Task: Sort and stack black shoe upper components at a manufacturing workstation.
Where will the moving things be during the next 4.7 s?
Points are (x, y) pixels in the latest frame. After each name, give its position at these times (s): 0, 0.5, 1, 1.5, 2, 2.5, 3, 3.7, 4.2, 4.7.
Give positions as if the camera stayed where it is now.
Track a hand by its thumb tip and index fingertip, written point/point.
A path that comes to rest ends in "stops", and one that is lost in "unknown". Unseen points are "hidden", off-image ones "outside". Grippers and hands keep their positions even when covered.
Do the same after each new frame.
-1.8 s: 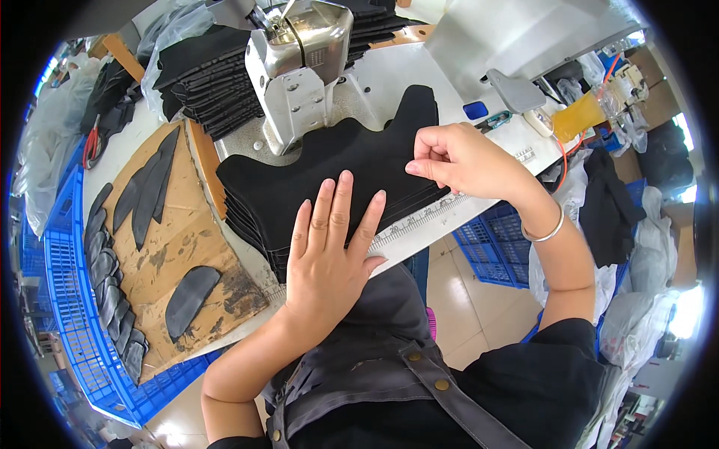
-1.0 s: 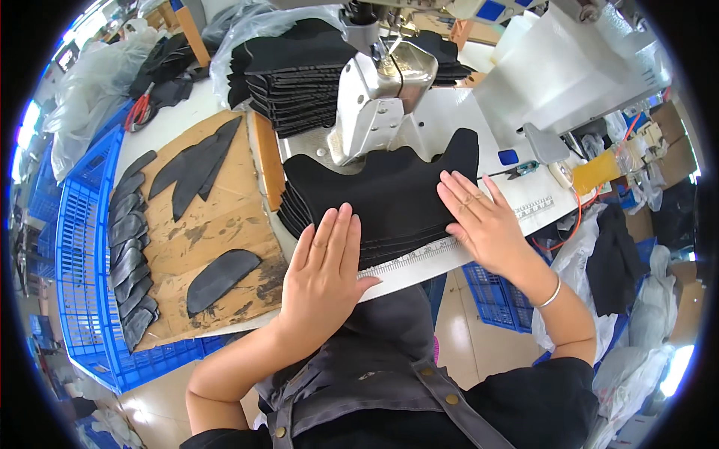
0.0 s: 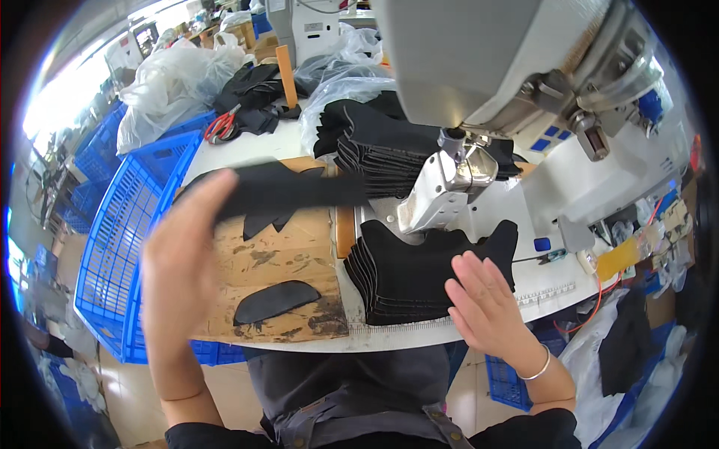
large black shoe upper panel: (275, 189) (335, 118) (378, 129) stops
small curved black piece: (276, 301) (276, 301) (296, 302) (284, 298) (410, 296) (446, 277) (447, 278) (439, 280) stops
left hand: (216, 224)/(237, 177) (394, 136)/(395, 120) (313, 309)/(312, 292) (299, 293)/(302, 286) (362, 272)/(382, 234) (435, 284)/(418, 271) (436, 293)/(417, 268) (422, 291)/(405, 275) (416, 290)/(399, 267) (406, 301)/(416, 266)
right hand: (456, 306)/(445, 281) (435, 308)/(427, 282) (395, 338)/(383, 329) (344, 353)/(332, 327) (427, 294)/(424, 286) (459, 292)/(458, 268) (457, 294)/(459, 267) (449, 298)/(458, 264) stops

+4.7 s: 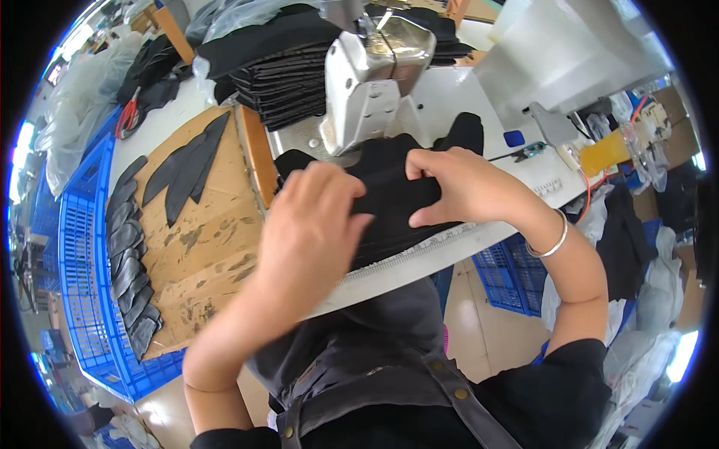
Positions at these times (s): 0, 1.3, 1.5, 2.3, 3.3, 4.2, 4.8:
large black shoe upper panel: (384, 174) (384, 174) (384, 174) (324, 191) (287, 53) (286, 29) (286, 29)
small curved black piece: (393, 202) (413, 202) hidden hidden hidden hidden hidden
small curved black piece: (185, 182) (185, 182) (185, 182) (185, 182) (185, 182) (195, 163) (202, 249)
small curved black piece: (204, 172) (204, 172) (204, 172) hidden hidden (204, 153) (210, 275)
small curved black piece: (160, 177) (160, 177) (160, 177) (160, 177) hidden (156, 172) (168, 231)
left hand: (361, 238)/(361, 192) (424, 263)/(427, 202) (415, 264)/(402, 195) (279, 237)/(283, 169) (197, 39)/(200, 55) (197, 178)/(198, 163) (237, 273)/(225, 246)
right hand: (420, 222)/(423, 179) (456, 202)/(457, 183) (430, 229)/(420, 182) (449, 217)/(424, 184) (484, 44)/(477, 31) (486, 190)/(477, 174) (299, 282)/(271, 260)

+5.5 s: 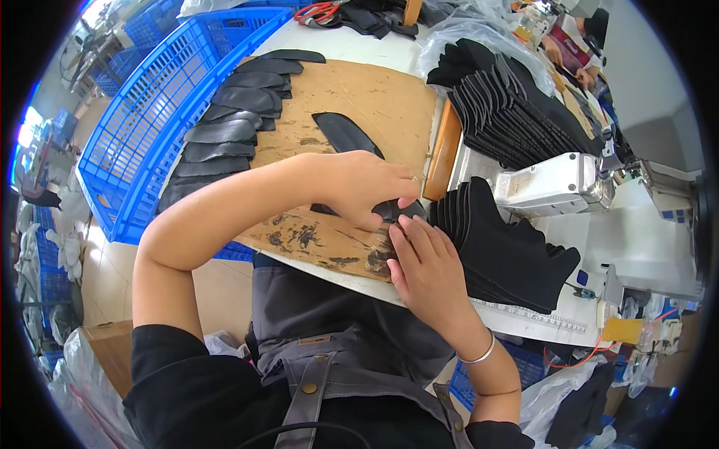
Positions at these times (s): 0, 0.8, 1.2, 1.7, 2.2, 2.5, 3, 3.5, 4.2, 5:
small curved black piece: (388, 209) (383, 203) (378, 202) (380, 201) (358, 181) (247, 122) (373, 143) (548, 254) (507, 270) (508, 270)
left hand: (376, 220)/(395, 202) (377, 225)/(384, 207) (381, 223)/(379, 193) (381, 226)/(385, 206) (358, 191)/(349, 185) (199, 100)/(202, 105) (310, 88)/(312, 103) (564, 205)/(549, 210) (479, 259)/(486, 239) (493, 276)/(469, 256)
right hand: (393, 263)/(396, 230) (392, 265)/(395, 226) (392, 248)/(396, 214) (408, 246)/(405, 223) (400, 240)/(394, 210) (399, 231)/(388, 200) (424, 216)/(444, 146) (559, 300)/(549, 250) (521, 290)/(527, 275) (514, 289)/(527, 275)

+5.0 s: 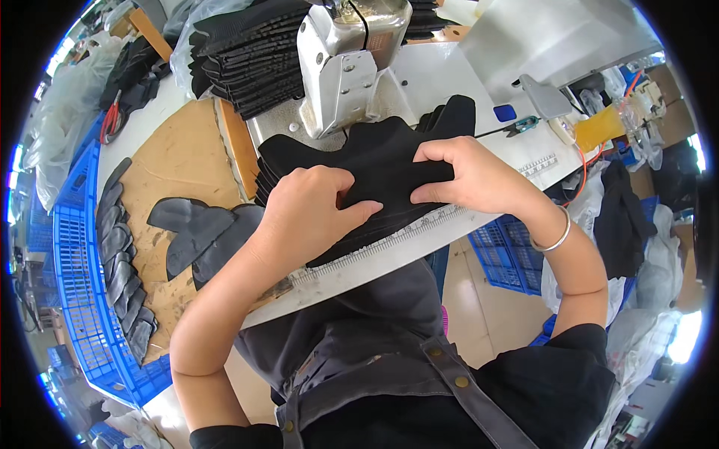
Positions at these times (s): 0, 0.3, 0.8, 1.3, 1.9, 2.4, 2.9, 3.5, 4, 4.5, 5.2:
large black shoe upper panel: (376, 155) (376, 155) (376, 155) (376, 155) (376, 155) (376, 155) (376, 155) (403, 149) hidden (241, 14) (238, 25)
small curved black piece: (391, 186) (392, 187) (389, 188) (388, 188) (408, 178) (409, 188) (403, 184) hidden hidden hidden hidden
small curved black piece: (197, 238) (197, 238) (197, 238) (197, 238) (197, 238) (197, 238) (197, 238) (197, 238) (197, 238) (197, 238) (226, 228)
left hand: (373, 209)/(333, 212) (374, 211)/(335, 212) (362, 199)/(328, 195) (360, 204)/(331, 200) (410, 257)/(402, 184) (407, 252)/(417, 192) (407, 249)/(413, 189) (378, 211)/(368, 152) unknown
right hand: (416, 198)/(422, 171) (416, 200)/(423, 172) (414, 206)/(423, 169) (415, 206)/(426, 171) (415, 195)/(428, 169) (443, 178)/(464, 175) (449, 187)/(455, 156) (466, 160)/(449, 126) (450, 178)/(434, 159) (416, 176)/(399, 150) (270, 234)/(253, 223)

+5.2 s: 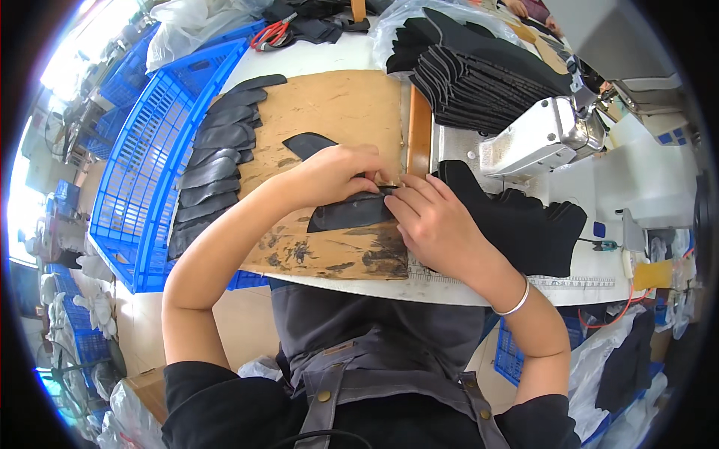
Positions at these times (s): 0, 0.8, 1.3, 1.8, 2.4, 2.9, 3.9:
small curved black piece: (359, 193) (242, 205) (509, 239) (521, 246) (519, 246) (509, 243) (527, 246)
left hand: (370, 195)/(372, 182) (203, 220)/(223, 182) (474, 238)/(493, 195) (504, 255)/(488, 228) (499, 260)/(487, 227) (484, 245)/(466, 228) (490, 284)/(517, 241)
right hand: (405, 223)/(398, 206) (396, 204)/(387, 177) (514, 249)/(513, 233) (523, 264)/(530, 239) stops

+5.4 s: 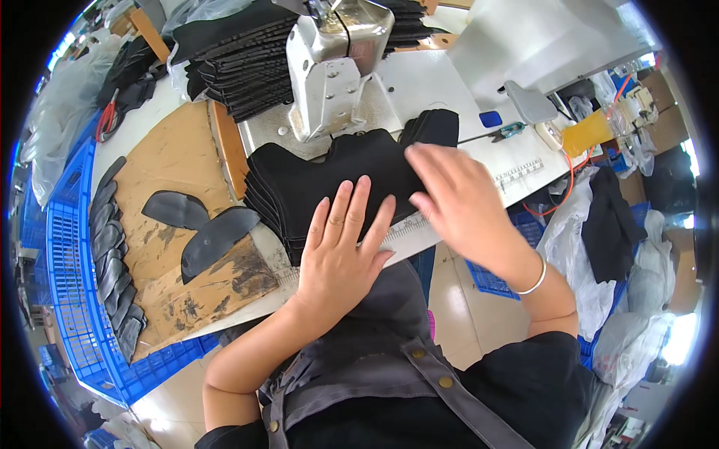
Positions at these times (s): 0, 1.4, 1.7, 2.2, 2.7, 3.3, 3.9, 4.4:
large black shoe upper panel: (357, 177) (226, 50) (270, 45) (263, 40) (259, 10) stops
small curved black piece: (217, 240) (217, 240) (217, 240) (217, 240) (225, 232) (177, 268) (93, 345) (209, 260)
left hand: (384, 254)/(385, 197) (115, 66)/(123, 40) (242, 33)/(241, 27) (207, 1)/(206, 5) (250, 246)/(238, 210) (226, 248)/(221, 237) (87, 368)/(84, 350) (178, 256)/(168, 247)
right hand: (420, 205)/(413, 156) (398, 205)/(390, 168) (448, 140)/(450, 100) outside/(380, 7) (405, 142)/(383, 130) (233, 211)/(214, 207) (213, 202)/(214, 199) (298, 280)/(280, 252)

